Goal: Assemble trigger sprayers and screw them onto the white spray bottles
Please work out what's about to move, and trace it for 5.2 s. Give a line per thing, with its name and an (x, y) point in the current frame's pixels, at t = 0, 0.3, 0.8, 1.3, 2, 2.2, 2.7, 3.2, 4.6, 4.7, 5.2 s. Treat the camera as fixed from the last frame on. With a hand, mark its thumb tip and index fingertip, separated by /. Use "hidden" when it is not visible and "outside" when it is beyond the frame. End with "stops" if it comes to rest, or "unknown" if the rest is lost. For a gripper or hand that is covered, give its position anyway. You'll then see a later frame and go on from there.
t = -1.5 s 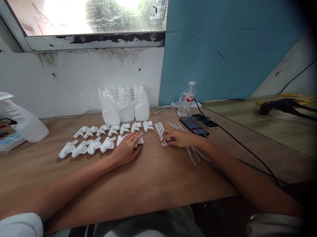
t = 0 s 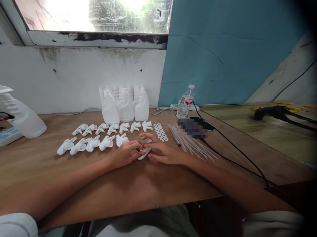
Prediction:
white trigger sprayer head: (145, 152) (144, 150) (145, 150) (145, 150) (145, 150) (145, 151) (144, 152) (146, 144) (176, 115) (177, 115) (174, 89)
white spray bottle: (110, 109) (110, 109) (110, 109) (110, 109) (110, 109) (110, 109) (110, 109) (110, 109) (95, 101) (95, 101) (116, 119)
thin white dip tube: hidden hidden (194, 138) (168, 113) (166, 115) (159, 115) (146, 135) (109, 123) (144, 99) (144, 100) (148, 100)
left hand: (143, 153)/(142, 152) (143, 153)/(143, 145) (144, 154)/(145, 146) (145, 154)/(147, 147) (145, 154)/(148, 147) (145, 155)/(148, 148) (146, 155)/(149, 148) (144, 149)/(144, 141) (117, 103)/(117, 92) (116, 103)/(117, 92) (136, 118)/(134, 101)
right hand: (148, 156)/(139, 149) (171, 130)/(171, 133) (180, 123)/(182, 124) (161, 125)/(162, 124) (160, 128)/(159, 127) (152, 131)/(150, 130) (144, 143)/(149, 147) (147, 143)/(146, 129) (175, 114)/(177, 111) (174, 115)/(177, 111) (170, 91)/(173, 89)

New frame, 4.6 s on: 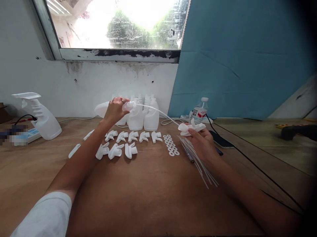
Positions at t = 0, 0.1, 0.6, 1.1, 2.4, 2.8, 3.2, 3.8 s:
white trigger sprayer head: (191, 128) (192, 129) (191, 104) (158, 107) (157, 112) stops
white spray bottle: (110, 109) (110, 110) (130, 129) (153, 146) (153, 150) stops
left hand: (129, 111)/(130, 101) (129, 112)/(130, 102) (149, 129)/(148, 112) (168, 139)/(155, 129) (149, 111)/(145, 111) (149, 111)/(144, 111) stops
right hand: (189, 128)/(192, 124) (189, 128)/(191, 125) (187, 105)/(189, 103) (155, 113)/(155, 108) (152, 124)/(149, 124) (156, 122)/(148, 126) (156, 122)/(148, 124) (145, 128)/(142, 129)

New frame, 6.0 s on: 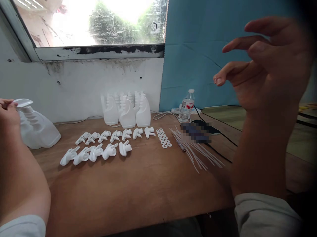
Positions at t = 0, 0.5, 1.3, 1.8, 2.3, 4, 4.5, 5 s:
white trigger sprayer head: (125, 148) (125, 148) (128, 148) (144, 160) stops
small white ring gasket: (165, 146) (165, 146) (165, 145) (160, 149) (152, 146) hidden hidden hidden
right hand: (245, 48)/(251, 31) (241, 52)/(245, 33) (168, 144)/(164, 145) (162, 151)/(158, 152) (155, 146)/(152, 147) (152, 161)/(146, 159) unknown

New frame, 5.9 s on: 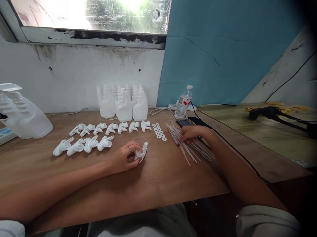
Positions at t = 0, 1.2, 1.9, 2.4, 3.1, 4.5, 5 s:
thin white dip tube: hidden (166, 120) (155, 120) (150, 117) (164, 113) (157, 126) (154, 119)
right hand: (177, 143)/(186, 142) (159, 132)/(159, 131) (143, 141)/(143, 146) (145, 141)/(146, 147) (147, 139)/(145, 144) (143, 149)/(143, 151) (142, 145)/(144, 150)

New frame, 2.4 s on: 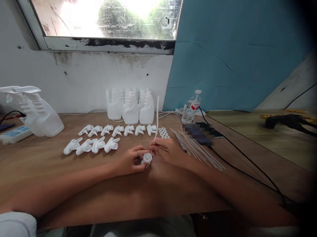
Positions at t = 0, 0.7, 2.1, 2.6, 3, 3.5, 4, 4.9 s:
white trigger sprayer head: (147, 159) (147, 158) (146, 159) (147, 159) (146, 160) (154, 137) (188, 113) (189, 113)
white spray bottle: (131, 110) (131, 110) (131, 110) (131, 110) (131, 110) (131, 110) (131, 110) (115, 108)
thin white dip tube: (158, 122) (173, 119) (165, 131) (162, 124) (140, 129) (111, 117) (157, 99) (154, 108)
left hand: (147, 165)/(153, 156) (147, 165)/(152, 156) (148, 164)/(153, 156) (147, 164)/(153, 156) (147, 164)/(151, 160) (154, 144)/(154, 136) (133, 101)/(127, 94) (128, 107)/(128, 100)
right hand: (152, 146)/(153, 152) (154, 144)/(152, 149) (150, 154)/(150, 157) (149, 150)/(151, 156) (146, 152)/(150, 158) (158, 138)/(154, 132) (188, 114)/(188, 112) (188, 116)/(191, 113)

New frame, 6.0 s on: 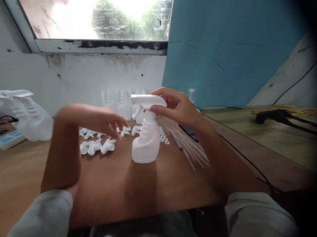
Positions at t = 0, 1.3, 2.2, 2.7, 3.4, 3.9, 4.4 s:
white trigger sprayer head: (149, 102) (149, 105) (150, 107) (150, 106) (150, 107) (152, 106) (158, 97)
right hand: (151, 110)/(146, 102) (150, 117)/(144, 113) (148, 116)/(144, 117) (149, 116)/(144, 118) (149, 115)/(146, 120) (145, 125)/(141, 122) (148, 114)/(139, 105)

